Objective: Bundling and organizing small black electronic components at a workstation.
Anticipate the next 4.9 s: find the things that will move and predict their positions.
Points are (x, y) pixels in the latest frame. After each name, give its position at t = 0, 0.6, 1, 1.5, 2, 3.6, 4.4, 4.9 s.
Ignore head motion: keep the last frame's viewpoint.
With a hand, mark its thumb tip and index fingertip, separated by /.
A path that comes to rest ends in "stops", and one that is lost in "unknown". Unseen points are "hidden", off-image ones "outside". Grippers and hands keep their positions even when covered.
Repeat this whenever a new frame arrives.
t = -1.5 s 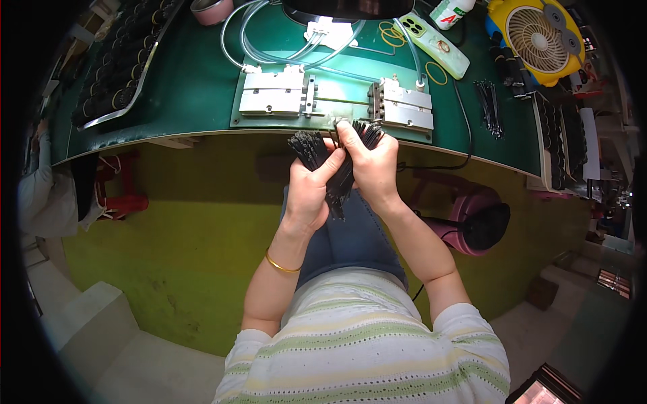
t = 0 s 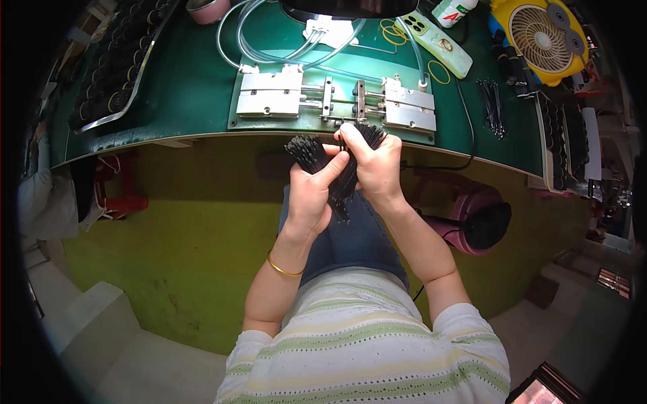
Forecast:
large bundle of black wires: (311, 159) (308, 162) (306, 159) (314, 216) (332, 280) (324, 177) (318, 159) (319, 158)
small bundle of black wires: (368, 140) (366, 145) (364, 140) (481, 134) (495, 109) stops
left hand: (344, 157)/(342, 154) (342, 157)/(342, 152) (339, 154)/(341, 149) (338, 217)/(339, 221) (350, 288)/(348, 288) (345, 186)/(347, 180) (345, 166)/(345, 156) (345, 167)/(346, 153)
right hand: (344, 128)/(337, 138) (343, 130)/(335, 138) (341, 126)/(333, 136) (483, 104)/(477, 118) (506, 111)/(504, 111) (342, 159)/(335, 162) (346, 131)/(335, 138) (345, 133)/(338, 148)

